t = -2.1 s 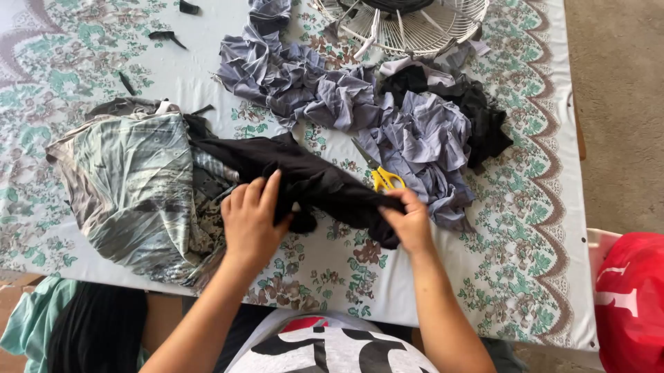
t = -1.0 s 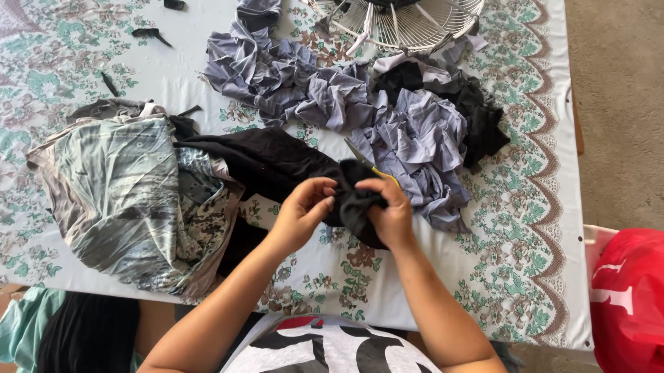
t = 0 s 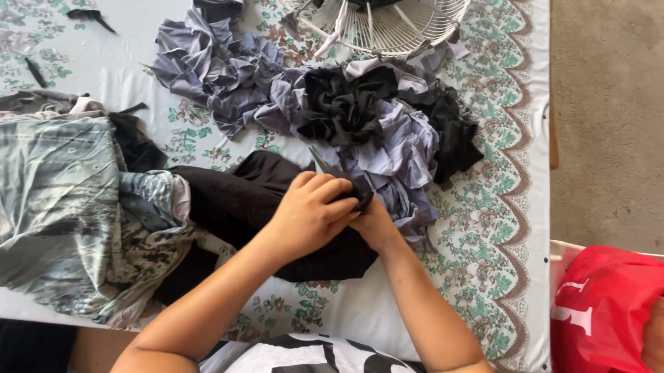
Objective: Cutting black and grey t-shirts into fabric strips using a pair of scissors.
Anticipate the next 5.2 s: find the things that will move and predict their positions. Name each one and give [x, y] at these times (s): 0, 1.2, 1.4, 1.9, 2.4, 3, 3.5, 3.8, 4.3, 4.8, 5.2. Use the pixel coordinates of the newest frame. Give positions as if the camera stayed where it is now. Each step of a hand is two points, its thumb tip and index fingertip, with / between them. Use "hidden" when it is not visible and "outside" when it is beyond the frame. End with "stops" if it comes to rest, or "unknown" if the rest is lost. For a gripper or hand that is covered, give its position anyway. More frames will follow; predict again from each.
black t-shirt with blue print: [259, 202] [266, 232] [253, 232] [283, 216] [238, 76] [232, 156] [217, 164] [205, 167] [216, 173] [234, 185] [254, 188]
yellow-handled scissors: hidden [356, 209] [368, 215] [377, 243] stops
left hand: [358, 213]/[357, 203] [197, 245]/[200, 202] [193, 287]/[186, 231] [191, 221]/[198, 182] outside [238, 240]/[232, 199] [249, 269]/[257, 240] [250, 278]/[265, 256] [217, 243]/[215, 178] [216, 200]/[218, 170] [170, 155]/[165, 120]
right hand: [339, 223]/[354, 182] [364, 219]/[366, 191] [373, 225]/[378, 202] [413, 210]/[417, 199] [449, 119]/[473, 114] [332, 251]/[342, 208] [315, 252]/[305, 224] [298, 241]/[290, 235] [293, 155]/[276, 152] [442, 161]/[447, 161] [404, 197]/[408, 172]

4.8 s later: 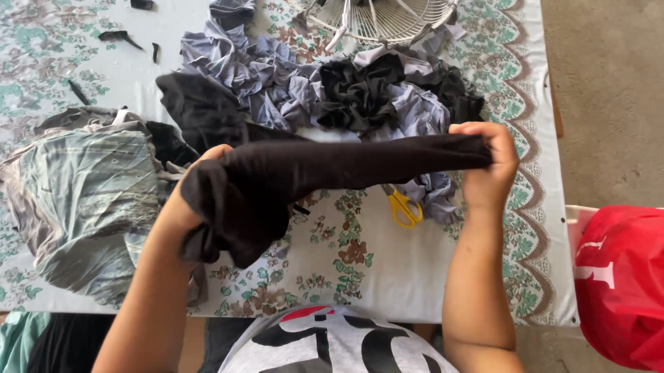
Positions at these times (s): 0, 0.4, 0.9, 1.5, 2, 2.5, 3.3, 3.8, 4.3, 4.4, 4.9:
black t-shirt with blue print: [265, 176] [283, 177] [290, 126] [285, 149] [280, 143] [283, 168] [301, 171] [302, 156] [303, 152] [302, 152] [288, 125]
left hand: [246, 194]/[246, 165] [206, 152]/[201, 120] [228, 111]/[208, 54] [212, 152]/[200, 147] [252, 186]/[231, 155] [121, 90]/[163, 101] [251, 197]/[250, 183] [205, 154]/[210, 164] [209, 141]/[219, 151] [211, 144]/[223, 156] [214, 163]/[211, 183]
right hand: [457, 137]/[462, 136] [422, 177]/[423, 152] [480, 108]/[474, 83] [362, 174]/[361, 178] [331, 215]/[336, 208] [470, 133]/[454, 119] [393, 189]/[395, 184] [413, 176]/[412, 154] [371, 197]/[379, 158] [374, 195]/[381, 160] [396, 189]/[396, 171]

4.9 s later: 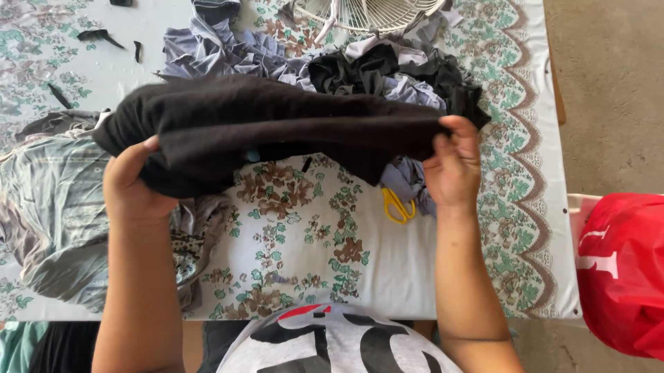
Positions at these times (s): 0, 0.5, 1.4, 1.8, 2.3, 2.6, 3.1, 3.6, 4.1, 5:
black t-shirt with blue print: [270, 126] [250, 161] [261, 169] [264, 176] [276, 185] [274, 183] [276, 190] [274, 152] [268, 160] [261, 157]
left hand: [193, 172]/[193, 191] [178, 188]/[132, 224] [310, 237]/[309, 231] [347, 226]/[338, 226] [312, 123]/[314, 104] [308, 107]/[307, 90] [266, 138]/[270, 120] [355, 232]/[352, 216] [284, 270]/[280, 265] [362, 179]/[361, 171]
right hand: [388, 188]/[387, 168] [395, 201]/[390, 191] [379, 242]/[371, 235] [386, 156]/[386, 150] [406, 148]/[403, 145] [392, 156]/[397, 141] [366, 164]/[366, 156] [388, 151]/[388, 138] [352, 246]/[350, 238] [346, 211]/[353, 201]

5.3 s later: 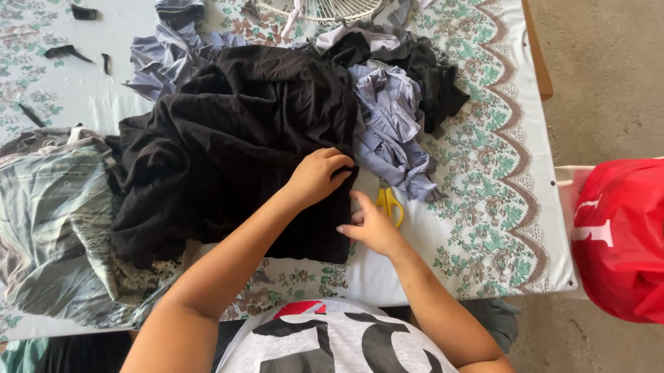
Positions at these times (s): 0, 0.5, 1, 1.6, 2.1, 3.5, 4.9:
black t-shirt with blue print: [244, 153] [242, 150] [239, 149] [245, 162] [245, 164] [233, 174] [254, 151]
left hand: [347, 173]/[349, 166] [299, 242]/[302, 221] [298, 245]/[301, 235] [324, 267]/[339, 238] [335, 265]/[348, 228] [327, 167]/[321, 156] [303, 263]/[305, 257]
right hand: [341, 235]/[347, 199] [321, 265]/[327, 247] [335, 239]/[330, 234] [358, 192]/[354, 185] [333, 147]/[339, 144] [327, 163]/[315, 166] [335, 161]/[342, 149]

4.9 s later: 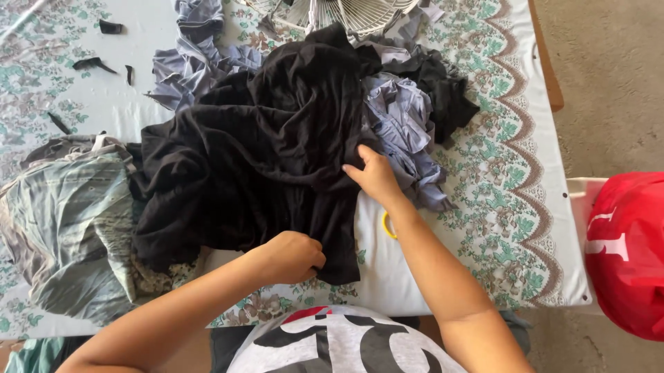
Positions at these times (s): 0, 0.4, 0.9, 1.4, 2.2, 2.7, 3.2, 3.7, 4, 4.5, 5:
black t-shirt with blue print: [265, 161] [262, 170] [275, 177] [279, 176] [257, 224] [262, 225] [275, 206] [275, 193] [264, 184] [257, 182] [261, 186]
bundle of black fabric strips: [366, 60] [366, 60] [366, 60] [366, 60] [366, 60] [364, 95] [381, 97] stops
pile of grey-blue fabric strips: [403, 124] [403, 124] [403, 124] [403, 124] [403, 124] [323, 81] [344, 77] stops
left hand: [312, 272]/[314, 267] [345, 268]/[340, 272] [263, 125]/[262, 96] [259, 120]/[246, 108] [292, 212]/[308, 193] [301, 209]/[315, 186] [297, 159]/[303, 133] [274, 129]/[293, 117] [313, 150]/[313, 138] [309, 229]/[316, 186] [295, 190]/[292, 155]
right hand: [345, 171]/[352, 158] [349, 146]/[355, 139] [360, 144]/[362, 128] [346, 133]/[350, 130] [334, 136]/[327, 129] [318, 117]/[313, 100] [327, 131]/[319, 126] [332, 161]/[346, 133] [338, 160]/[348, 151] [322, 178]/[332, 148] [333, 154]/[337, 148]

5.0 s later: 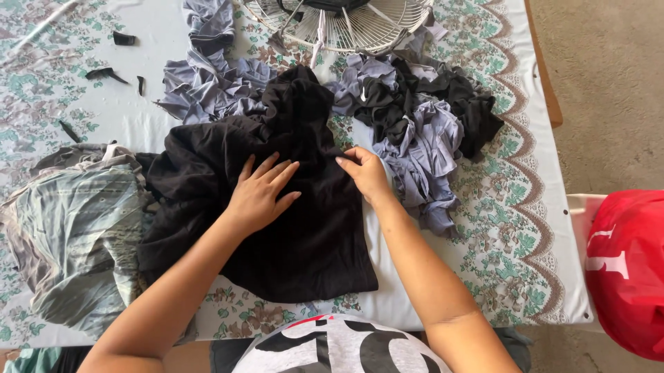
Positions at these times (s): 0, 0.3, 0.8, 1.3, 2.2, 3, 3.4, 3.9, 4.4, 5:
black t-shirt with blue print: [265, 192] [264, 185] [265, 183] [259, 177] stops
left hand: [298, 196]/[296, 161] [285, 188]/[270, 154] [281, 201]/[266, 162] [352, 270]/[348, 260] [358, 283]/[357, 255] [326, 218]/[319, 211] [315, 211]/[323, 208] [345, 213]/[349, 209] [359, 225]/[356, 213] [358, 247]/[356, 232]
right hand: [336, 161]/[340, 156] [361, 155]/[366, 152] [353, 161]/[357, 158] [353, 160]/[362, 153] [355, 177]/[361, 175] [335, 214]/[342, 209] [327, 215]/[336, 209] [359, 224]/[353, 217] [360, 232]/[362, 229] [363, 276]/[372, 270]

